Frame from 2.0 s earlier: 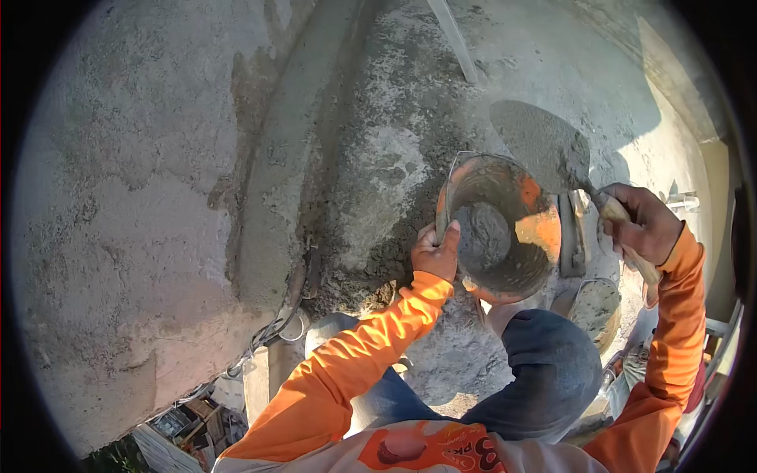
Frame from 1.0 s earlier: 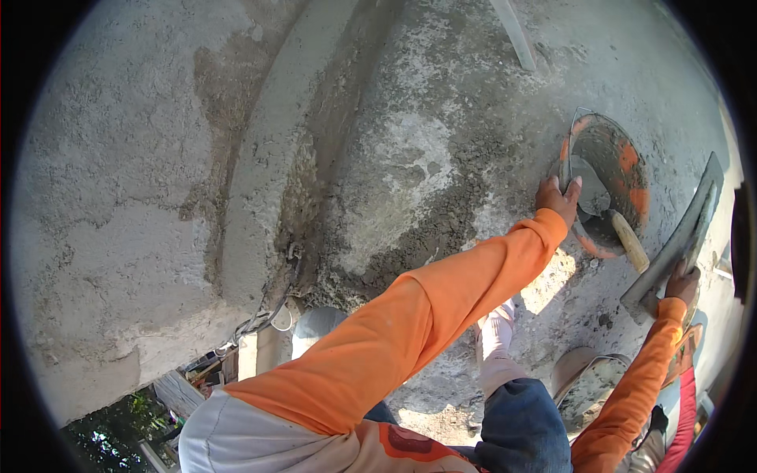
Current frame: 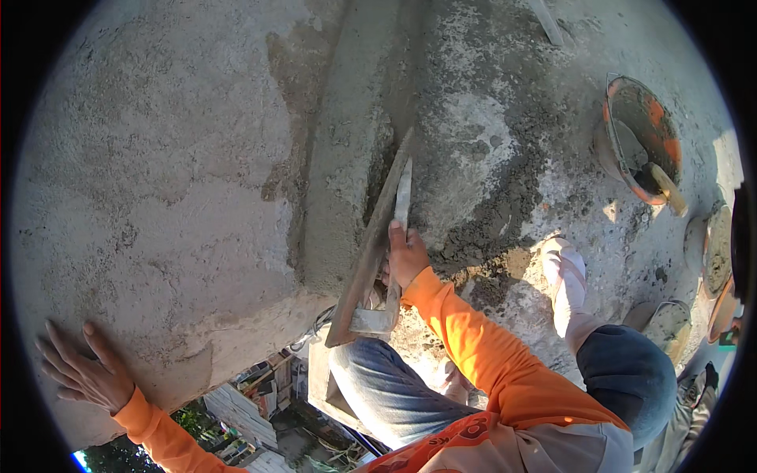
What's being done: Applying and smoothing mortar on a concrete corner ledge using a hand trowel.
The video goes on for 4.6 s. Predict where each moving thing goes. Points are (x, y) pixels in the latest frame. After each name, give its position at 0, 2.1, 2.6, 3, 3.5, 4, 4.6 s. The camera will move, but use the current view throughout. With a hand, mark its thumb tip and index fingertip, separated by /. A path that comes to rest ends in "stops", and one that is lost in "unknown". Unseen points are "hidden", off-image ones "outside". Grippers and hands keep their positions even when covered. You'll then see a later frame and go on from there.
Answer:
long plastering float with white handle: (378, 239) (436, 143) (403, 209) (463, 172) (352, 184) (369, 121) (369, 81)
right hand: (393, 218)/(394, 231) (448, 157)/(438, 123) (438, 211)/(418, 177) (469, 161)/(464, 163) (368, 164)/(376, 169) (388, 94)/(397, 108) (392, 61)/(398, 74)

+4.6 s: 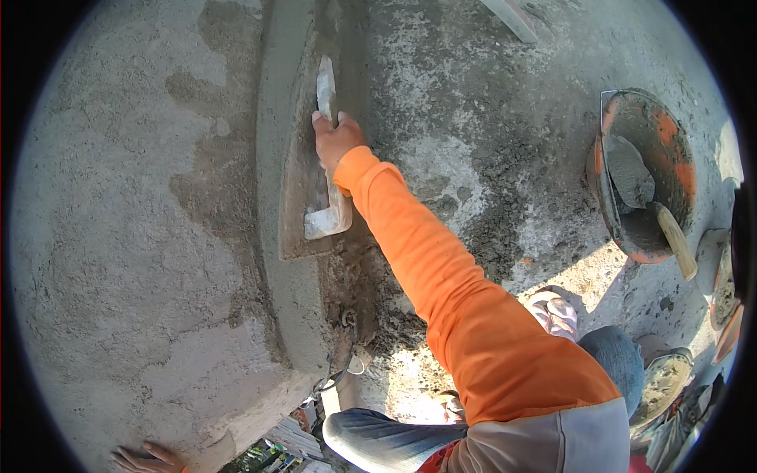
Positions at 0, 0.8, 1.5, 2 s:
long plastering float with white handle: (311, 151) (310, 146) (330, 192) (337, 198)
right hand: (323, 131)/(341, 133) (321, 130)/(344, 127) (332, 150)/(357, 147) (340, 172)/(354, 171)

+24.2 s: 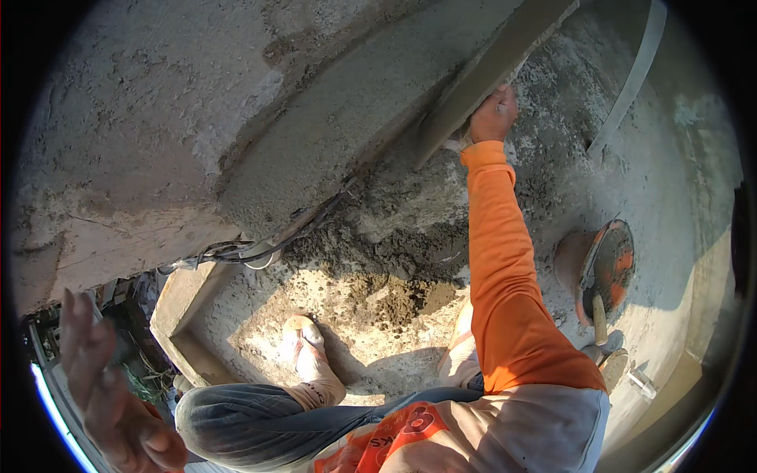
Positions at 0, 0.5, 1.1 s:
long plastering float with white handle: (488, 73) (523, 114) (524, 41)
right hand: (495, 80)/(486, 85) (521, 131)/(500, 121) (547, 38)/(534, 50)

